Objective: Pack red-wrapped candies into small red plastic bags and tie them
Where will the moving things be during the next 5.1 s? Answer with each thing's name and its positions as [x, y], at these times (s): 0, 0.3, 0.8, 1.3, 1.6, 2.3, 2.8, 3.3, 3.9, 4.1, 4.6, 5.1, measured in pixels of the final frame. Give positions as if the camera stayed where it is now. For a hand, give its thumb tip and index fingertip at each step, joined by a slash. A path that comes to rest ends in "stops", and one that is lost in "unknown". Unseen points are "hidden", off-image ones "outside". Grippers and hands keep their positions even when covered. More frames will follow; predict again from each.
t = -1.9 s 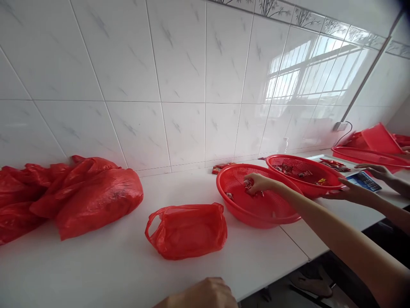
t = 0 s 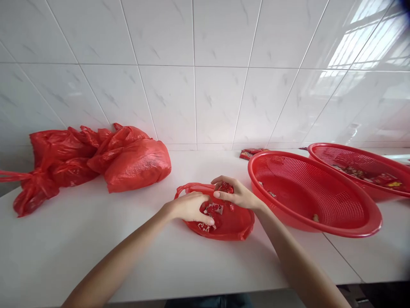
small red plastic bag: [224, 222] [224, 222] [224, 222] [224, 222] [224, 222] [224, 222] [224, 222] [224, 222] [224, 222] [224, 222] [224, 222] [220, 199]
red candy packet with gold print: [224, 188] [221, 191] [219, 182] [221, 177] [221, 178] [219, 175] [215, 199] [224, 185] [225, 180] [222, 176] [226, 177] [225, 181]
red candy packet with white pattern: [206, 224] [209, 209] [209, 209] [209, 209] [209, 209] [209, 209] [209, 209] [209, 209] [209, 209] [209, 209] [209, 209] [208, 189]
left hand: [214, 223]/[214, 210] [215, 207]/[214, 202] [210, 194]/[216, 185] [215, 182]/[216, 178] [208, 176]/[213, 164] [209, 168]/[213, 173] [220, 181]/[221, 186] [219, 182]/[216, 191] [220, 188]/[217, 197] [217, 183]/[212, 192] [217, 207]/[214, 208] [204, 196]/[214, 186]
right hand: [217, 195]/[213, 186] [224, 195]/[221, 184] [225, 183]/[223, 183] [233, 174]/[224, 170] [228, 179]/[226, 178] [224, 189]/[222, 189] [223, 187]/[221, 189] [232, 176]/[231, 178] [239, 172]/[238, 179] [235, 173]/[232, 177] [236, 174]/[234, 176] [233, 176]/[234, 179]

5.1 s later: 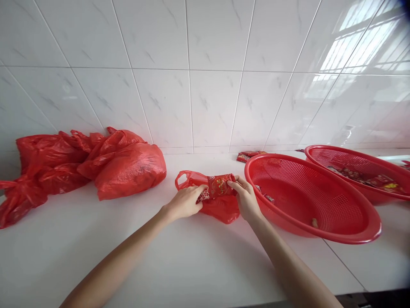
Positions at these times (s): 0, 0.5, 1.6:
red candy packet with white pattern: [204, 195] [200, 200] [196, 202]
left hand: [200, 202]/[210, 191] [206, 210]/[198, 207] [209, 182]/[211, 182]

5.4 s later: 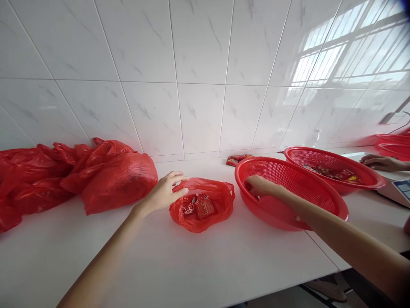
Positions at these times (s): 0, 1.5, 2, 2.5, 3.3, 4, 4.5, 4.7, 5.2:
bunch of red candies with white labels: [250, 187] [207, 197] [205, 199] [201, 196] [205, 188] [203, 192] [203, 190] [200, 193] [203, 199]
left hand: [190, 189]/[190, 180] [202, 192]/[203, 196] [198, 196]/[198, 191] [200, 190]/[200, 195] [203, 192]/[204, 195] [201, 190]/[201, 192] [198, 192]/[200, 196] [195, 196]/[196, 199] [191, 199]/[191, 205]
right hand: [249, 184]/[254, 183] [207, 189]/[203, 189] [207, 186]/[201, 194] [200, 201]/[198, 196] [208, 189]/[208, 191] [210, 187]/[211, 191] [209, 188]/[211, 193] [207, 191]/[209, 194] [218, 191]/[218, 192]

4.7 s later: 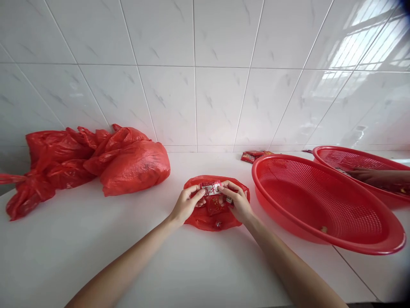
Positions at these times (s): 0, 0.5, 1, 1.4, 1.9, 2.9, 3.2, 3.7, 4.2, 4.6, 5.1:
bunch of red candies with white labels: [213, 189] [216, 195] [212, 198] stops
left hand: [207, 190]/[207, 193] [202, 193]/[202, 199] [201, 194]/[202, 197] [199, 193]/[201, 188] [200, 194]/[207, 193] [211, 200]/[211, 198] [210, 200]/[211, 200] [209, 199]/[210, 202] [207, 196]/[209, 198] [207, 196]/[210, 196] [207, 198]/[206, 184]
right hand: [220, 187]/[222, 191] [232, 188]/[232, 189] [225, 183]/[225, 187] [226, 181]/[224, 188] [224, 183]/[223, 190] [222, 186]/[223, 192] [221, 187]/[223, 193] [222, 186]/[222, 192] [218, 188]/[216, 189] [218, 189]/[221, 191] [217, 189]/[212, 188]

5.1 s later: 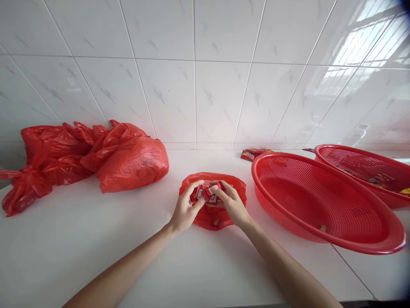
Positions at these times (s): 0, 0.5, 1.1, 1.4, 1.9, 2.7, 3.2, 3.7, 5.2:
small red plastic bag: [212, 210] [212, 210] [212, 210] [212, 210] [212, 210] [212, 210] [212, 203] [207, 199] [202, 202]
bunch of red candies with white labels: [209, 193] [207, 196] [285, 164] [259, 182] [224, 201] [292, 171] [283, 181] [242, 217] [248, 218]
tiny red wrapped candy: [216, 222] [216, 222] [215, 223] [215, 217] [206, 192] hidden hidden hidden hidden
left hand: [205, 196]/[204, 182] [205, 199]/[203, 177] [218, 231]/[224, 224] [215, 222]/[221, 220] [207, 199]/[204, 193] [190, 189]/[196, 187] [187, 195]/[194, 189] [174, 194]/[186, 186] [180, 191]/[189, 180]
right hand: [215, 186]/[211, 186] [213, 189]/[207, 182] [295, 154]/[292, 150] [262, 168]/[258, 166] [224, 185]/[221, 187] [290, 161]/[295, 158] [281, 168]/[281, 168] [245, 212]/[242, 213] [219, 197]/[222, 182]

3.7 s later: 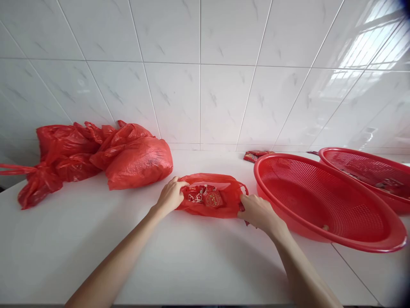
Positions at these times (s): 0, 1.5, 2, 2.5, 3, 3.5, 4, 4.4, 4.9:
small red plastic bag: [211, 197] [206, 199] [203, 189] [205, 210] [193, 191] [214, 188] [215, 194] hidden [222, 172]
red candy packet with gold print: [213, 199] [213, 199] [209, 194] [208, 210] [201, 201] [216, 202] hidden hidden hidden
red candy packet with white pattern: [195, 197] [195, 197] [191, 195] [194, 206] [187, 205] hidden hidden hidden hidden
left hand: [178, 192]/[190, 185] [184, 189]/[193, 179] [173, 181]/[183, 171] [180, 173]/[189, 159] [175, 159]/[181, 146] [211, 158]/[210, 143] [223, 156]/[224, 154] [226, 137]/[229, 136] [207, 142]/[206, 125]
right hand: [247, 212]/[244, 213] [222, 196]/[225, 182] [253, 163]/[249, 157] [233, 179]/[232, 148] [236, 166]/[227, 146] [236, 150]/[230, 143] [223, 165]/[221, 139] [211, 177]/[206, 154] [235, 138]/[224, 150]

